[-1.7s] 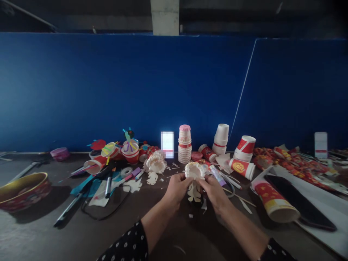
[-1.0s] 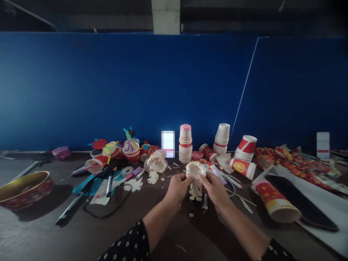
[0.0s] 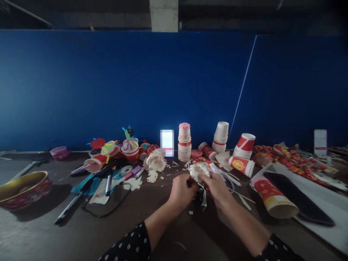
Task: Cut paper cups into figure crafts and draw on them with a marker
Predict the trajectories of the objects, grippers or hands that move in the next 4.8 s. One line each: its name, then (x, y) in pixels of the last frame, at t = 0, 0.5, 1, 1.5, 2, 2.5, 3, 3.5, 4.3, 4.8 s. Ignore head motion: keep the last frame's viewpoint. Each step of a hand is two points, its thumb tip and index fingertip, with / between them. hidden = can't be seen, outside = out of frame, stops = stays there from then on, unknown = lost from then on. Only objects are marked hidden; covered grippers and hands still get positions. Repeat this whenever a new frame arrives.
left hand: (195, 184)/(197, 187) (200, 183)/(197, 183) (199, 183)/(197, 184) (199, 175)/(197, 183) (196, 174)/(195, 180) (196, 174)/(196, 178) (195, 177)/(197, 179) (196, 176)/(197, 177) (192, 174)/(193, 176) (194, 175)/(192, 181)
right hand: (199, 174)/(200, 181) (200, 171)/(199, 177) (199, 172)/(198, 175) (199, 172)/(198, 174) (196, 175)/(193, 175) (197, 174)/(194, 175) (197, 176)/(196, 180) (195, 175)/(195, 178) (197, 174)/(198, 180) (195, 174)/(196, 182)

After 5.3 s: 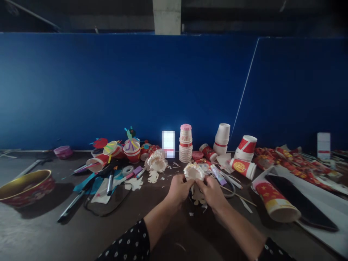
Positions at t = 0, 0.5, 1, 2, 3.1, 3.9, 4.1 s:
white paper-cup figure with curled hair: (195, 179) (195, 180) (195, 184) (193, 195) (186, 191) (181, 189) (183, 190)
left hand: (195, 179)/(196, 183) (195, 179)/(197, 182) (191, 173)/(191, 173) (190, 176)/(193, 175) (180, 171)/(183, 176) (182, 173)/(180, 173) (181, 172)/(181, 172)
right hand: (195, 178)/(193, 181) (198, 174)/(197, 177) (197, 175)/(197, 176) (193, 180)/(192, 176) (208, 168)/(208, 175) (236, 160)/(234, 158) (238, 160)/(235, 158)

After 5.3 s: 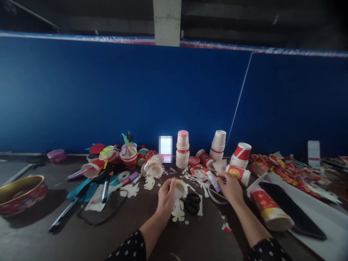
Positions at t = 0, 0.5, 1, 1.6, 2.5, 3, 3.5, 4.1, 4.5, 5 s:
white paper-cup figure with curled hair: (179, 199) (180, 199) (180, 198) (180, 195) (184, 208) (185, 206) (183, 201) (185, 209) (186, 205) (165, 177)
white marker with red cap: hidden (222, 181) (224, 172) (218, 173) (205, 183) (206, 183) (204, 183) (202, 184) (202, 185) (187, 214)
black-handled scissors: (192, 203) (192, 203) (192, 203) (192, 203) (203, 188) stops
left hand: (175, 178)/(178, 182) (177, 179)/(180, 183) (178, 184)/(178, 179) (178, 185)/(176, 178) (182, 194)/(184, 186) (180, 193)/(179, 182) (177, 198)/(177, 179) (177, 193)/(176, 181) (180, 190)/(176, 178) (162, 167)/(157, 164)
right hand: (220, 177)/(219, 175) (219, 179)/(219, 181) (225, 173)/(225, 172) (213, 173)/(211, 172) (204, 189)/(205, 184) (203, 189)/(205, 184) (205, 195)/(200, 178) (204, 191)/(199, 180) (199, 188)/(197, 183) (180, 224)/(176, 232)

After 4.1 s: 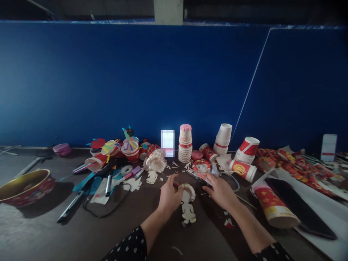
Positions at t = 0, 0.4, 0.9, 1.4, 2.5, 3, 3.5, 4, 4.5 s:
white paper-cup figure with curled hair: (188, 202) (189, 199) (167, 172) (182, 189) (189, 210) stops
white marker with red cap: (206, 179) (205, 180) (189, 210) (197, 196) (199, 181) (193, 184) (195, 180) (199, 179) (199, 182)
left hand: (180, 187)/(179, 175) (183, 184)/(178, 172) (164, 162)/(160, 159) (179, 176)/(177, 168) (181, 180)/(182, 182) (185, 179)/(188, 179) (192, 177)/(189, 190) (180, 179)/(183, 180) (180, 181)/(183, 183)
right hand: (206, 186)/(202, 175) (202, 183)/(200, 177) (182, 220)/(179, 227) (188, 186)/(186, 189) (196, 177)/(198, 185) (193, 184)/(190, 186) (196, 180)/(195, 184) (198, 179)/(195, 180) (198, 180)/(197, 184)

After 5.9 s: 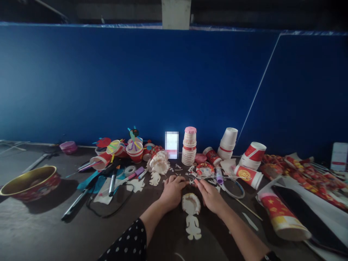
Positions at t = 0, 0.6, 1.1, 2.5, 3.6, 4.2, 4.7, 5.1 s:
right hand: (198, 183)/(195, 188) (198, 181)/(195, 189) (197, 181)/(195, 189) (201, 185)/(200, 187) (199, 184)/(199, 189) (202, 184)/(201, 189) (200, 184)/(198, 186) (201, 187)/(204, 184)

